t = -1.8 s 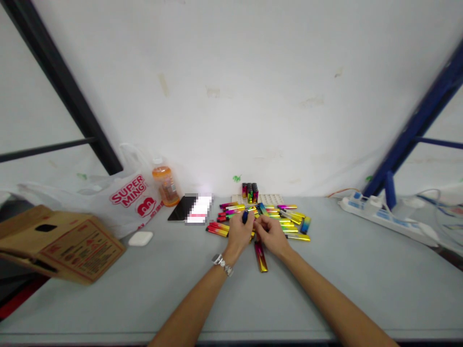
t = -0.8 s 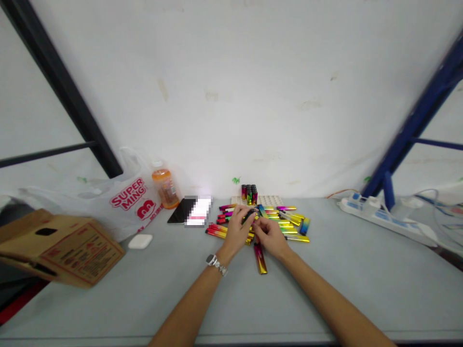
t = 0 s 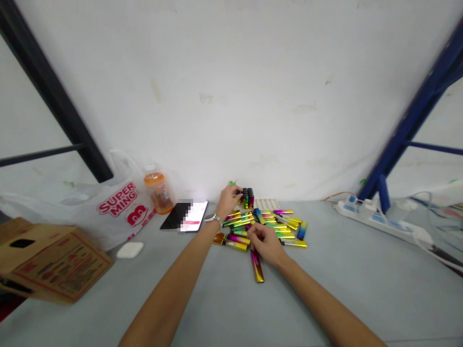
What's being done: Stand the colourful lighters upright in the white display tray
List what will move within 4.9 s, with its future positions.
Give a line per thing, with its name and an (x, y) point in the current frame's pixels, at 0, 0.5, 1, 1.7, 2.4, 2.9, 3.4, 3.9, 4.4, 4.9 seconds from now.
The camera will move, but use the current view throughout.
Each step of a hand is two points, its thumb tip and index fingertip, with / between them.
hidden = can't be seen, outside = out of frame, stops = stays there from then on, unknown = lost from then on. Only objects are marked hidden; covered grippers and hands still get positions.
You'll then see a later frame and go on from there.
green and gold lighter: hidden hidden hidden hidden (234, 223) (246, 214) (245, 220) (244, 227) stops
left hand: (241, 195)/(243, 192) (242, 195)/(243, 192) (241, 196)/(246, 194) (219, 225)/(222, 222) (225, 226)/(228, 221) (252, 215)/(251, 213) unknown
right hand: (248, 233)/(250, 240) (247, 233)/(250, 241) (247, 233)/(250, 240) (243, 230)/(243, 235) (231, 224)/(231, 221) (252, 219)/(252, 219) (255, 225)/(256, 231) (251, 228)/(253, 236) (249, 230)/(252, 238) (247, 232)/(252, 238)

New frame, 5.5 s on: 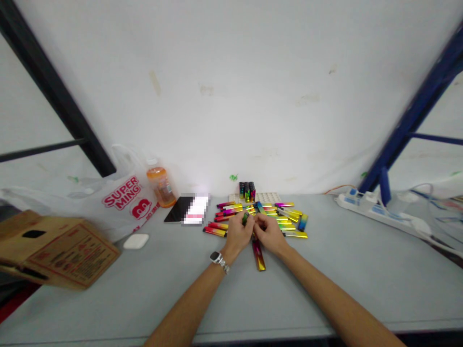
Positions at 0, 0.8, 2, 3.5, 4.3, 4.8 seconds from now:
green and gold lighter: (245, 220) (241, 215) (243, 193) stops
left hand: (251, 215)/(248, 225) (251, 212)/(246, 211) (243, 193)/(244, 188) (226, 209)/(234, 208) (250, 211)/(251, 208) (249, 212)/(249, 216)
right hand: (250, 224)/(254, 229) (250, 223)/(252, 229) (251, 225)/(251, 229) (246, 220)/(241, 218) (249, 216)/(248, 217) (257, 215)/(258, 222)

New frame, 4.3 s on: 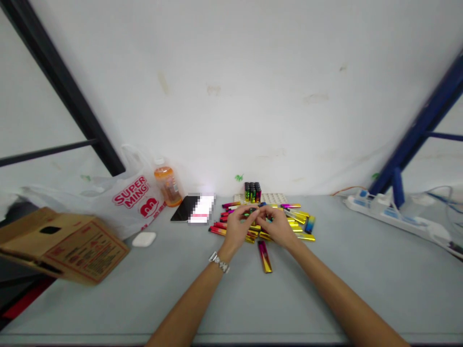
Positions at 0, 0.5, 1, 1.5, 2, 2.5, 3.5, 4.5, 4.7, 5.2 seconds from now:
green and gold lighter: (252, 210) (248, 213) (249, 221) (247, 220) (247, 220) (245, 219) (246, 220) (245, 213) (247, 208) (248, 194)
left hand: (257, 211)/(257, 208) (256, 212)/(255, 216) (257, 216)/(254, 228) (254, 215)/(250, 227) (256, 213)/(252, 225) (252, 213)/(248, 226) (256, 213)/(251, 225) (248, 208)/(251, 204) (249, 200)/(250, 199) (250, 190)/(251, 187)
right hand: (256, 217)/(255, 217) (263, 215)/(264, 222) (259, 219)/(260, 226) stops

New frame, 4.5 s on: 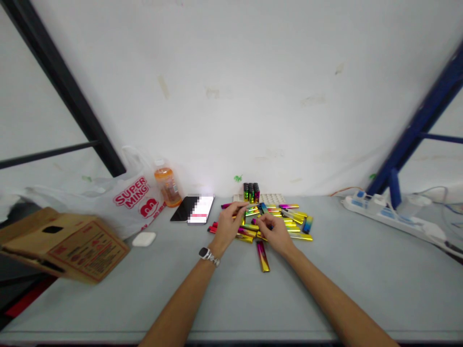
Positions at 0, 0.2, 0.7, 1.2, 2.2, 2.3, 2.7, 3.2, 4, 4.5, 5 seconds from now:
green and gold lighter: (243, 213) (245, 209) (246, 195) stops
green and gold lighter: hidden hidden hidden hidden (244, 219) (246, 217) (251, 213) (253, 211) (248, 217) stops
left hand: (246, 208)/(249, 204) (246, 200)/(248, 199) (248, 191)/(250, 188) (249, 192)/(251, 191) (236, 205)/(241, 203) (234, 207)/(239, 205) (239, 209)/(243, 205) (258, 214)/(259, 209) (246, 204)/(253, 224) (248, 207)/(251, 224) (243, 204)/(253, 224)
right hand: (256, 221)/(257, 227) (256, 220)/(257, 227) (255, 221)/(257, 228) (255, 221)/(257, 228) (247, 227)/(247, 224) (246, 228)/(248, 224) (248, 211)/(253, 212) (250, 219)/(251, 216) (259, 223)/(260, 230) (257, 224)/(258, 230) (255, 222)/(257, 230)

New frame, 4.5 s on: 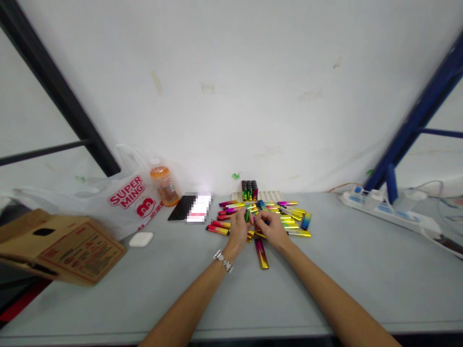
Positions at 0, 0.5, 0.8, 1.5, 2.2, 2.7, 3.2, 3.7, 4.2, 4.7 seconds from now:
green and gold lighter: (247, 216) (247, 215) (245, 211) (248, 218) (247, 218) (244, 210) (237, 196) (238, 189) stops
left hand: (246, 205)/(250, 221) (241, 202)/(252, 221) (241, 202)/(251, 215) (246, 204)/(248, 221) (244, 204)/(248, 225) (253, 209)/(250, 210) (241, 194)/(241, 190) (240, 185)/(240, 184) (239, 185)/(241, 184) (234, 190)/(242, 182)

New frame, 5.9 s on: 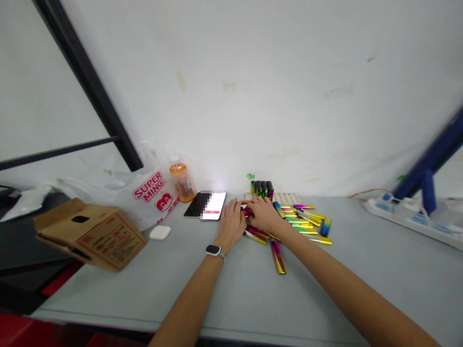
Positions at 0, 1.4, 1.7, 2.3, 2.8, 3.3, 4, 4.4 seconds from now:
magenta and gold lighter: (247, 211) (263, 218) (262, 219) (261, 220) (262, 219) (260, 219) (260, 218) (261, 215)
left hand: (242, 213)/(243, 202) (274, 212)/(269, 222) (270, 214)/(265, 226) (267, 213)/(265, 225) (271, 212)/(265, 226) (266, 213)/(265, 225) (266, 212)/(265, 223) (271, 210)/(264, 209)
right hand: (251, 215)/(249, 211) (269, 228)/(274, 236) stops

